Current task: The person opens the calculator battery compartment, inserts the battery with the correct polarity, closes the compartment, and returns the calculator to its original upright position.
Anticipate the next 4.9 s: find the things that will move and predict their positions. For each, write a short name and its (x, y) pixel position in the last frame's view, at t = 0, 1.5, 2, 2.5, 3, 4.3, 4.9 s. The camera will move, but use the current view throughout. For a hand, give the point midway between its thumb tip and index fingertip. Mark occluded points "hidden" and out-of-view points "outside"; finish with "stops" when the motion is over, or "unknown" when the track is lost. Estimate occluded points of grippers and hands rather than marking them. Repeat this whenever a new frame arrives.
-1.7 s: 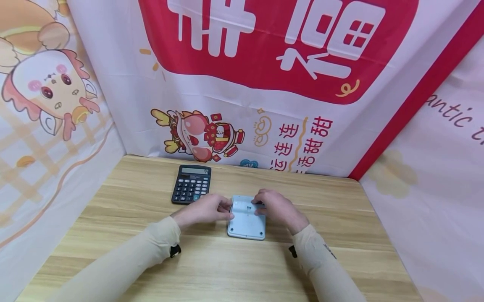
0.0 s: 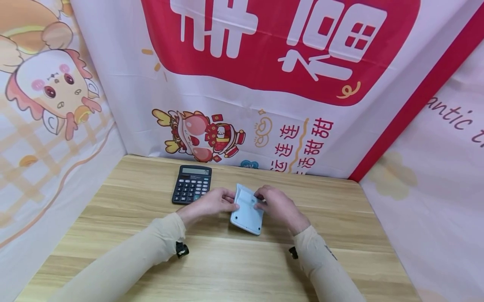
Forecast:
light blue calculator: (247, 210) (240, 178) (239, 177) (240, 177) (247, 175) (289, 184) (305, 184)
left hand: (235, 201) (231, 183) (234, 186) (239, 191) (243, 197) (232, 192) (231, 192)
right hand: (251, 203) (253, 176) (252, 175) (254, 177) (265, 172) (302, 166) (313, 167)

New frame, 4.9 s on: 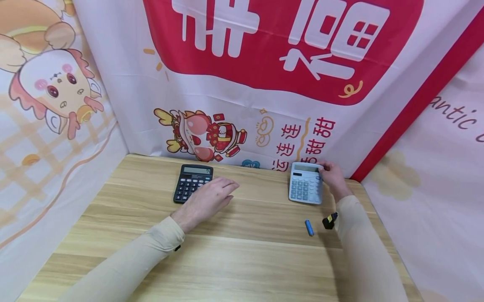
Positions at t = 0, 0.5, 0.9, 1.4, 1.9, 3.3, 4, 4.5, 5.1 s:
black calculator: (193, 183) (193, 183) (193, 183) (193, 183) (193, 183) (195, 185) (199, 189) (203, 193) (207, 194)
left hand: (232, 191) (232, 191) (231, 191) (230, 189) (224, 181) (193, 164) (192, 171) stops
right hand: (315, 167) (314, 170) (314, 173) (313, 173) (308, 170) (277, 174) (270, 177) (266, 179) (256, 182)

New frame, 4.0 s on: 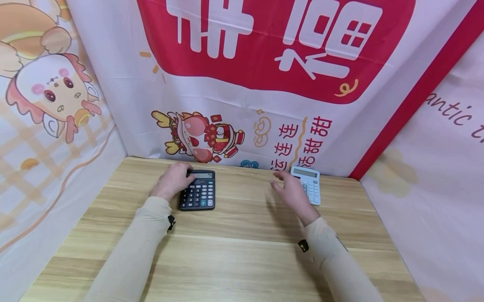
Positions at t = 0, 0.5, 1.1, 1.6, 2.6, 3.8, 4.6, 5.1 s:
black calculator: (197, 190) (201, 194) (205, 195) (217, 193) (225, 188) (232, 177) (232, 183) (236, 190)
left hand: (190, 172) (189, 175) (190, 175) (200, 175) (206, 172) (221, 169) (225, 179) (226, 181)
right hand: (268, 177) (264, 179) (254, 182) (246, 185) (241, 189) (242, 181) (241, 188) (234, 192)

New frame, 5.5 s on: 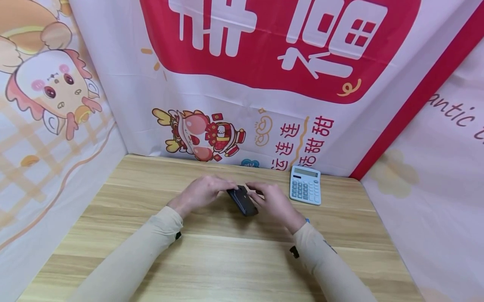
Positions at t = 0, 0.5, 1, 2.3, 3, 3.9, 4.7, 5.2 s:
black calculator: (243, 200) (242, 210) (240, 214) (238, 216) stops
black battery cover: hidden hidden hidden (238, 200) (235, 201) (234, 201) (237, 198) (252, 193)
left hand: (228, 187) (229, 197) (228, 198) (226, 207) (225, 208) stops
right hand: (243, 188) (240, 196) (241, 200) (240, 205) (233, 204) (233, 203) (237, 198) (251, 195)

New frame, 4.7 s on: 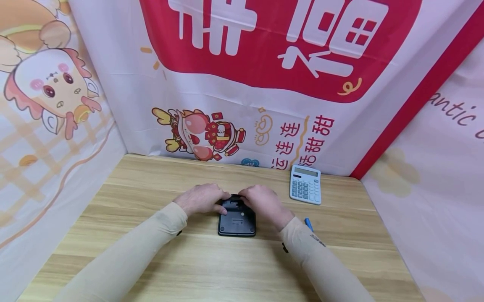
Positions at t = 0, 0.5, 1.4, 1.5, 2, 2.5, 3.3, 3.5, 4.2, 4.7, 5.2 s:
black battery cover: (237, 197) (252, 192) (271, 193) (271, 193) (271, 196) stops
right hand: (237, 198) (251, 194) (269, 196) (270, 197) (270, 198) (274, 197) (294, 205) (298, 208) (303, 217) (299, 215) (296, 219)

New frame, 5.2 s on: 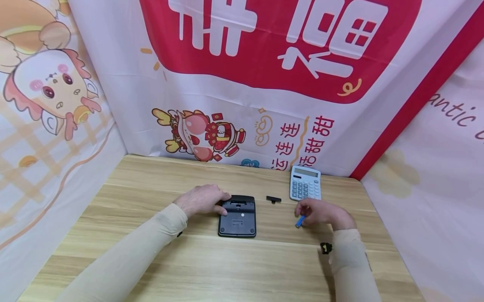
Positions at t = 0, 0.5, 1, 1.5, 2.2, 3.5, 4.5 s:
blue battery: (301, 221) (295, 220) (293, 218) (291, 217) (275, 201) (242, 194) (237, 200)
right hand: (296, 220) (294, 219) (288, 217) (283, 214) (268, 198) (236, 193) (231, 199)

